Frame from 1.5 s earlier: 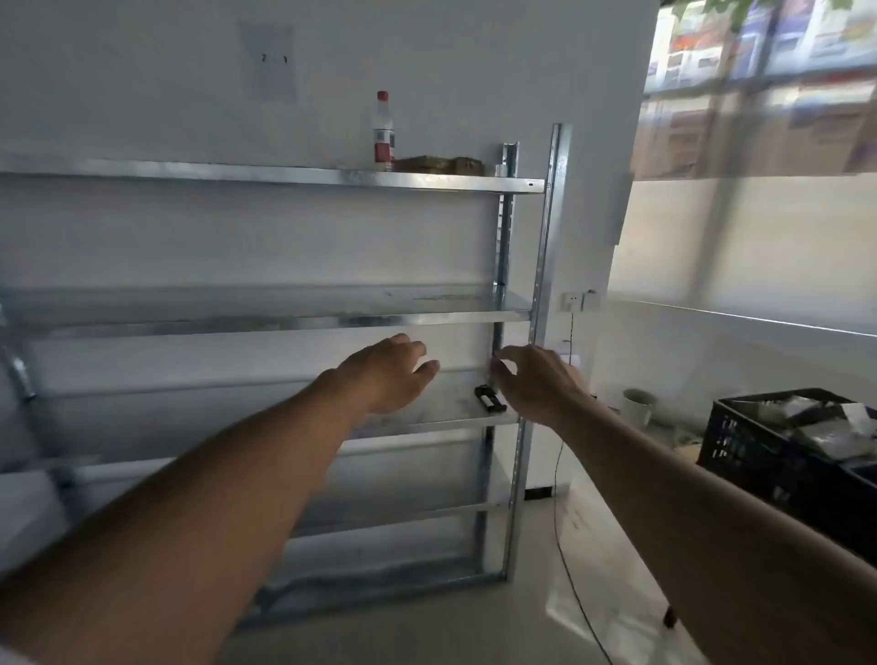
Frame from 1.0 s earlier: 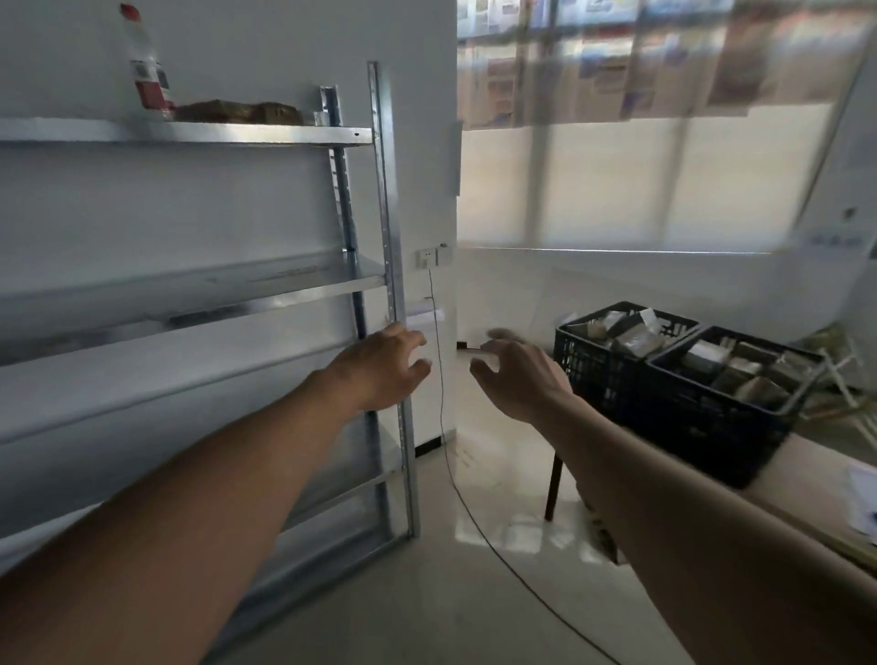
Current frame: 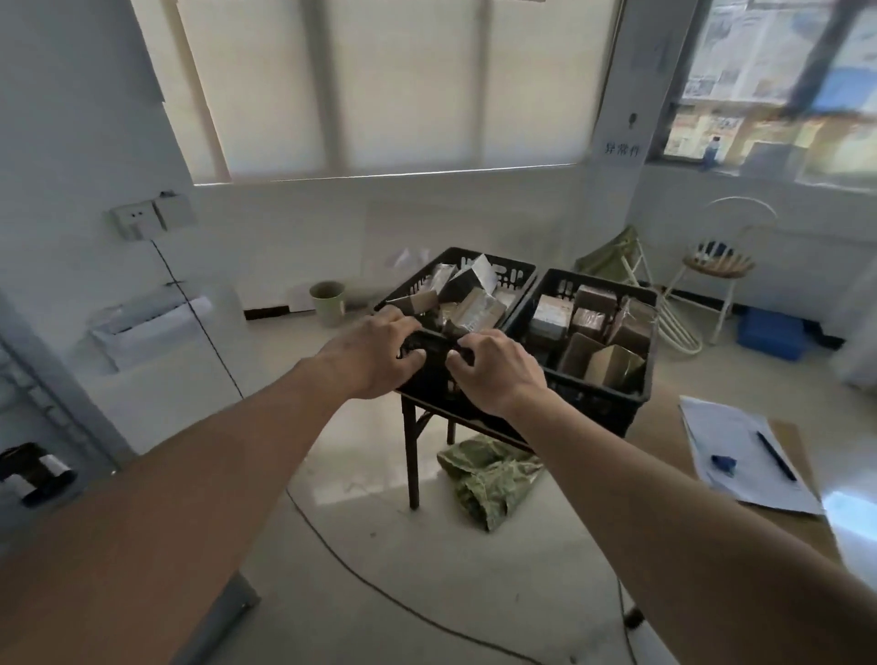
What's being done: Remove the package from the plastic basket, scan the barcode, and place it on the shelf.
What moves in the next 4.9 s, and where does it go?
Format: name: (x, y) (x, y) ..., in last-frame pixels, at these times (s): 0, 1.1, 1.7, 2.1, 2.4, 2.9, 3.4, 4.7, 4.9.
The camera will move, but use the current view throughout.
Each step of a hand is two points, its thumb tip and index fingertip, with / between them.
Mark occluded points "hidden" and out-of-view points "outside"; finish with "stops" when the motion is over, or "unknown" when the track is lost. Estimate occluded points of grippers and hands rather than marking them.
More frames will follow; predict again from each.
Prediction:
brown cardboard box with shipping label: (476, 314) (477, 305) (460, 281) (432, 257) (378, 265) (256, 349) (67, 499) outside outside
black handheld barcode scanner: (33, 473) (33, 473) (33, 473) (33, 473) (33, 473) (33, 473) hidden (1, 471) (13, 469)
left hand: (424, 348)/(418, 321) (484, 318)/(458, 295) (460, 279)/(443, 270) (430, 255)/(414, 235) (375, 264)/(356, 228) (249, 352)/(204, 301) (52, 510)/outside outside outside
right hand: (447, 348)/(460, 348) (506, 321)/(487, 307) (483, 293)/(487, 291) (455, 265)/(450, 256) (412, 261)/(400, 262) (301, 332)/(292, 317) (148, 442)/(143, 421) outside outside

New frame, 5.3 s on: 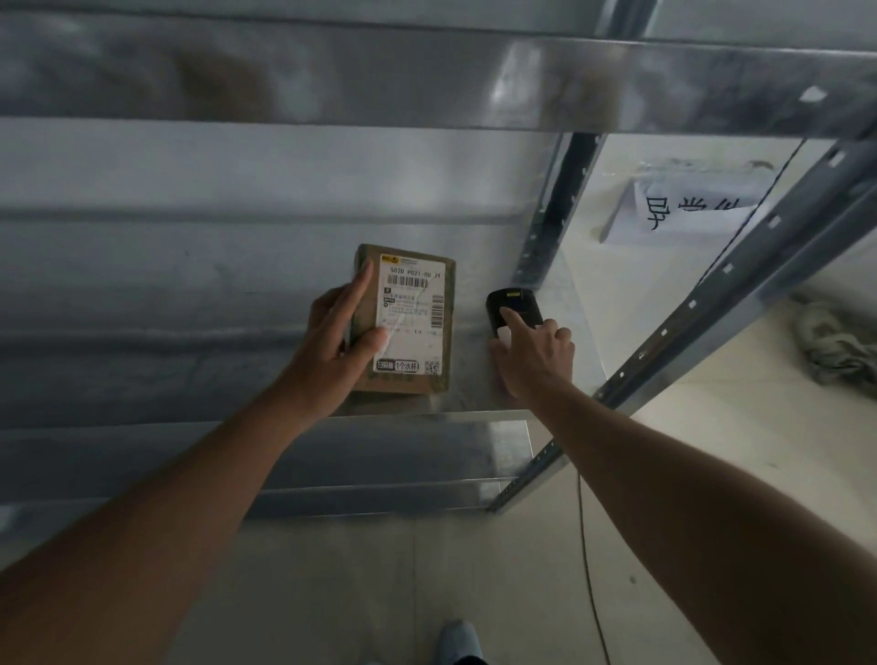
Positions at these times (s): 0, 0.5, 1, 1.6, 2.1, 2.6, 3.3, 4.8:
brown cardboard box with shipping label: (403, 319) (362, 308) (207, 377) hidden hidden hidden hidden hidden
black handheld barcode scanner: (514, 314) (504, 307) (422, 376) outside hidden hidden hidden hidden
left hand: (380, 327)/(361, 258) (336, 320)/(306, 245) (211, 371)/(175, 278) outside unknown
right hand: (495, 334)/(507, 305) (496, 294)/(506, 273) (456, 318)/(410, 347) (60, 588)/(122, 487) unknown

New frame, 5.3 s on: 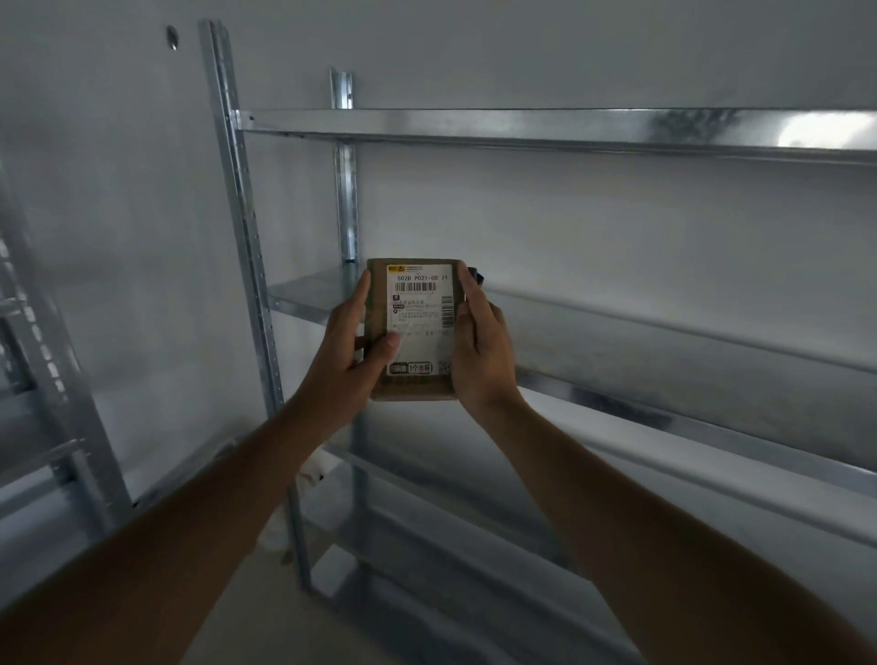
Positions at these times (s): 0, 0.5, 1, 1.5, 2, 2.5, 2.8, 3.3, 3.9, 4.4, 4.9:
brown cardboard box with shipping label: (415, 329) (361, 278) (359, 266) (373, 282) (367, 291) (368, 295) (371, 287) (371, 287) (371, 287) hidden hidden
black handheld barcode scanner: (476, 280) (394, 234) (367, 230) (355, 294) (359, 291) (363, 289) (380, 274) (402, 262) (534, 361) outside hidden
left hand: (396, 330)/(367, 269) (333, 266)/(319, 226) (313, 246)/(311, 216) (327, 248)/(333, 228) (330, 251)/(331, 240) (333, 252)/(339, 244) (332, 234)/(339, 224) (359, 256)/(375, 238) (466, 354)/(493, 327) (813, 611)/(859, 567) outside
right hand: (468, 307)/(466, 268) (388, 252)/(388, 224) (360, 240)/(366, 219) (364, 246)/(373, 235) (362, 254)/(374, 244) (365, 252)/(379, 242) (378, 247)/(392, 241) (394, 266)/(407, 253) (514, 367)/(535, 346) outside unknown

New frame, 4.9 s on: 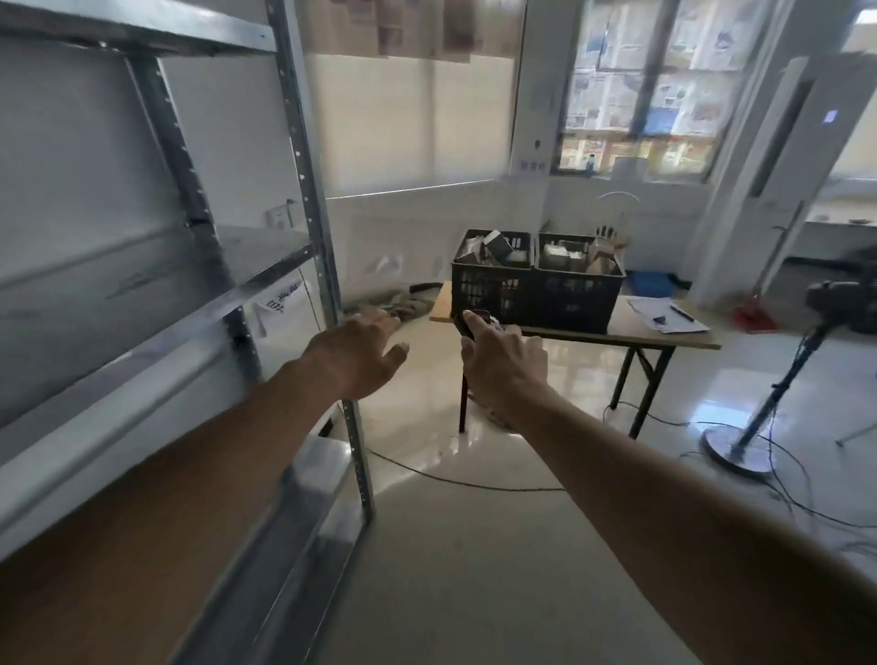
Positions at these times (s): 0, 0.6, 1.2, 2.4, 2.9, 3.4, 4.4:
black handheld barcode scanner: (473, 324) (538, 260) (529, 228) (516, 226) (518, 218) (524, 220) (518, 214)
white and black printed box: (497, 245) (497, 245) (497, 245) (500, 233) (501, 228) (507, 242) (505, 221)
left hand: (408, 342)/(397, 318) (498, 268)/(489, 257) (506, 228)/(501, 224) (499, 230)/(486, 236) (502, 240)/(488, 229) (503, 244)/(497, 238) (498, 227)/(499, 215)
right hand: (465, 336)/(469, 314) (534, 265)/(534, 253) (528, 229)/(529, 220) (517, 225)/(515, 223) (519, 217)/(519, 214) (525, 219)/(525, 216) (518, 212)/(515, 210)

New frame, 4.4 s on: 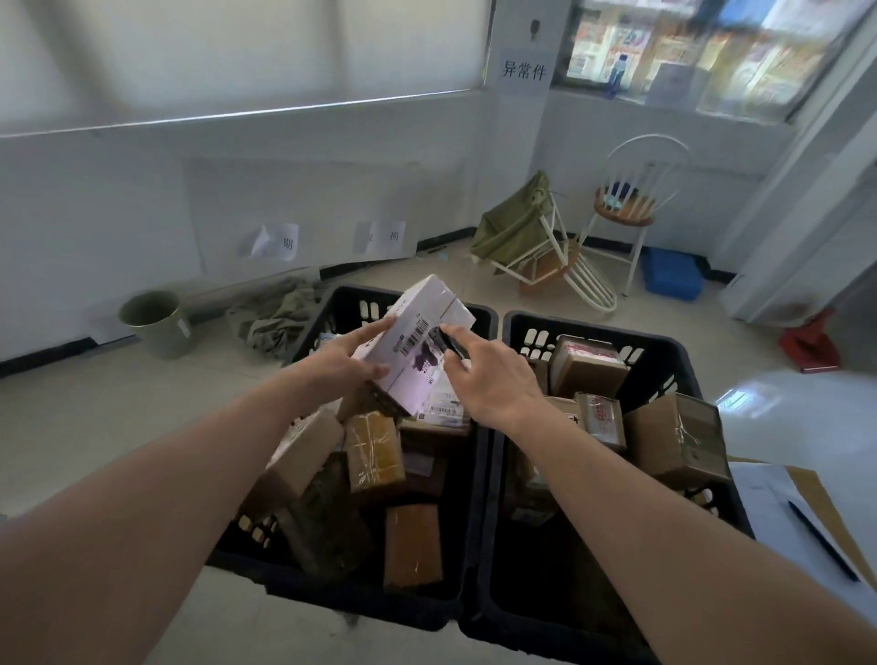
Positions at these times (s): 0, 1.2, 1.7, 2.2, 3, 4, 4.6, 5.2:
black handheld barcode scanner: (451, 343) (497, 348) (188, 257) hidden hidden hidden hidden hidden
white and black printed box: (415, 343) (389, 310) outside hidden hidden hidden hidden hidden
left hand: (387, 371)/(396, 320) (344, 357)/(323, 260) outside unknown
right hand: (448, 344)/(446, 318) (489, 360)/(462, 317) (173, 293)/(163, 187) unknown

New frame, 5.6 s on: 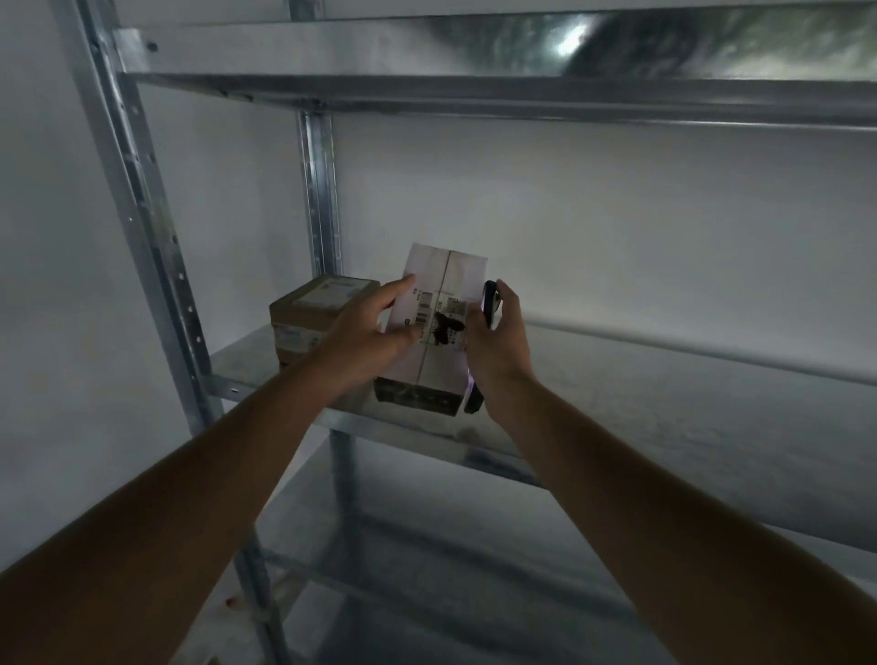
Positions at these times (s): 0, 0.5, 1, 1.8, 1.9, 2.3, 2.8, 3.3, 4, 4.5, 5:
black handheld barcode scanner: (485, 336) (463, 338) (454, 338) (484, 299) (502, 312) (710, 450) hidden hidden hidden hidden hidden
white and black printed box: (432, 329) (402, 325) (382, 332) (343, 359) (343, 359) (343, 359) hidden hidden hidden hidden hidden
left hand: (418, 329)/(413, 273) (407, 317)/(410, 275) (398, 319)/(409, 318) (429, 313)/(441, 284) (449, 330)/(462, 296) (605, 427)/(617, 372) outside unknown
right hand: (477, 301)/(491, 279) (455, 316)/(473, 289) (443, 327)/(467, 290) (481, 301)/(493, 282) (500, 318)/(512, 296) (697, 463)/(699, 437) unknown

